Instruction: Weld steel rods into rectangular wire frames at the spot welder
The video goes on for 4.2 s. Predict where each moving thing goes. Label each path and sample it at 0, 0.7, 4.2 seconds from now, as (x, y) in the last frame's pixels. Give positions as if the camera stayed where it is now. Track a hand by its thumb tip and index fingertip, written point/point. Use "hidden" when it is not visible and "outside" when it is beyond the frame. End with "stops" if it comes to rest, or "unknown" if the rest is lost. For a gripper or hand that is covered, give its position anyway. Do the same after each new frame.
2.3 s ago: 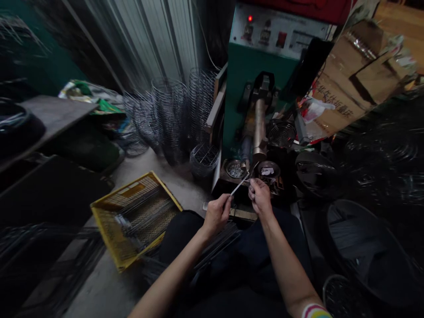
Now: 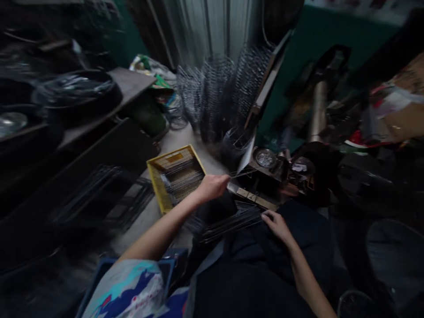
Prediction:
rectangular wire frame: (237, 178) (166, 171) hidden
left hand: (226, 184)/(226, 184) (144, 180)/(149, 181) (235, 246)/(226, 216)
right hand: (262, 215)/(261, 218) (254, 222)/(254, 223) (394, 255)/(392, 256)

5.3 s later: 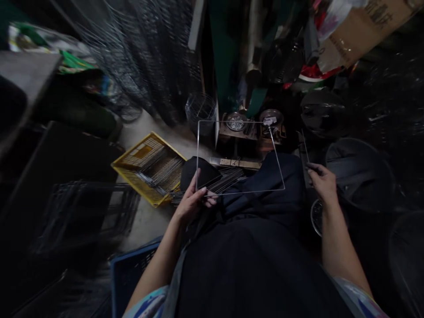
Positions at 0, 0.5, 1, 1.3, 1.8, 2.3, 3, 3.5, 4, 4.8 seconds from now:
rectangular wire frame: (238, 157) (246, 156) (247, 157) (243, 162) (257, 159) (251, 160) (253, 161) (249, 162) (251, 165) (250, 161)
straight steel rod: (307, 154) (306, 154) (306, 155) (325, 150) (326, 143) (297, 148) (255, 151) (250, 161) (252, 163) (251, 160)
left hand: (207, 190)/(199, 172) (211, 188)/(204, 171) (212, 189)/(205, 172) (206, 194)/(200, 177) (219, 189)/(213, 174) (221, 188)/(211, 172) (222, 191)/(211, 174) (216, 195)/(204, 177) (215, 201)/(203, 180) (214, 197)/(203, 176)
right hand: (309, 171)/(307, 164) (307, 171)/(305, 164) (308, 171)/(306, 165) (324, 170)/(325, 161) (333, 174)/(334, 163) (306, 173)/(301, 162) (260, 177)/(254, 167) (254, 203)/(249, 174) (256, 209)/(251, 180) (256, 203)/(250, 176)

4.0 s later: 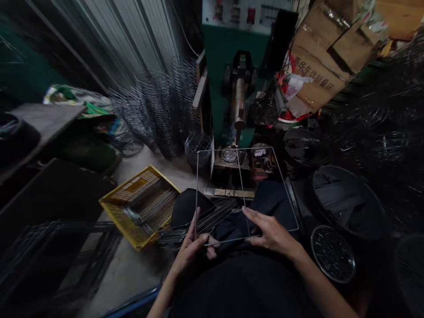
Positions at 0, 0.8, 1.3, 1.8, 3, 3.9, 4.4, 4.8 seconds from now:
rectangular wire frame: (242, 193) (241, 190) (241, 186) (234, 135) (229, 124) (241, 183) (242, 177) (243, 172)
straight steel rod: (243, 192) (243, 189) (242, 186) (234, 135) (229, 124) (241, 185) hidden hidden
left hand: (208, 234)/(197, 212) (207, 229)/(198, 207) (209, 229)/(197, 209) (209, 163)/(201, 151) (207, 147)/(199, 137) (192, 170)/(192, 162) unknown
right hand: (250, 240)/(243, 209) (250, 234)/(242, 204) (249, 233)/(242, 205) (240, 164)/(241, 148) (241, 146)/(242, 137) (286, 194)/(282, 191) (339, 211)/(335, 210) (330, 238)/(330, 236)

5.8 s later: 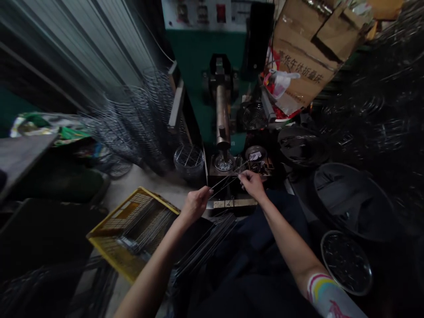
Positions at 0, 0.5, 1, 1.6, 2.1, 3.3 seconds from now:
rectangular wire frame: (229, 181) (222, 178) (220, 175) (222, 169) (216, 173) (225, 165)
small metal clip: (240, 176) (232, 177) (226, 175) (225, 172) (225, 166) (232, 162)
left hand: (211, 192)/(208, 200) (208, 195)/(208, 201) (206, 198)/(208, 204) (206, 196)/(207, 203) (207, 192)/(208, 199) (209, 179)/(209, 187)
right hand: (241, 175)/(242, 178) (232, 176)/(235, 183) (226, 175)/(228, 178) (225, 171)/(228, 175) (224, 168)/(228, 172) (230, 160)/(234, 167)

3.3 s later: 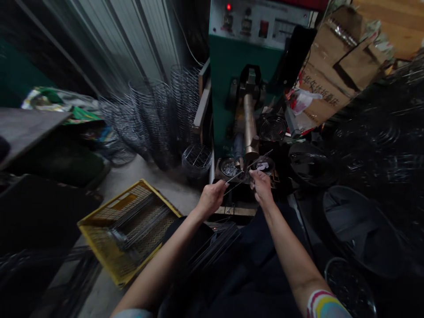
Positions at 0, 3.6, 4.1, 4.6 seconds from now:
rectangular wire frame: hidden (250, 219) (257, 214) (268, 218)
left hand: (227, 186)/(224, 193) (200, 221)/(207, 219) (202, 224)/(212, 217) (238, 234)/(237, 220)

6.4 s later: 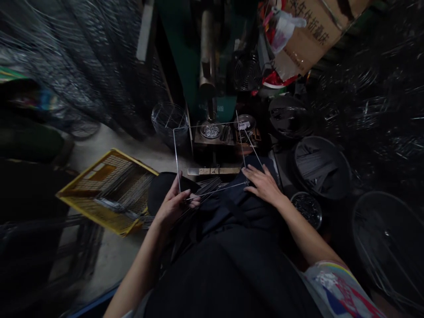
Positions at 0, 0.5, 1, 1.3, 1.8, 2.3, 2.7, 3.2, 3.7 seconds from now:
rectangular wire frame: (219, 159) (219, 161) (212, 163) (219, 166) (217, 170) (222, 173) (221, 171) (221, 169) (206, 106)
straight steel rod: (241, 146) (196, 158) (231, 153) (212, 163) (217, 168) (223, 171) (223, 169) (222, 168) (206, 106)
left hand: (192, 192)/(181, 175) (195, 195)/(184, 178) (186, 200)/(176, 183) (189, 204)/(178, 186) (184, 213)/(171, 193) (187, 218)/(173, 197) (185, 219)/(172, 196) (185, 217)/(172, 194) (175, 145)/(164, 128)
right hand: (247, 187)/(240, 170) (212, 203)/(201, 186) (238, 193)/(230, 177) (224, 205)/(214, 187) (229, 211)/(218, 192) (235, 214)/(224, 197) (236, 214)/(224, 196) (232, 212)/(221, 194) (222, 145)/(220, 125)

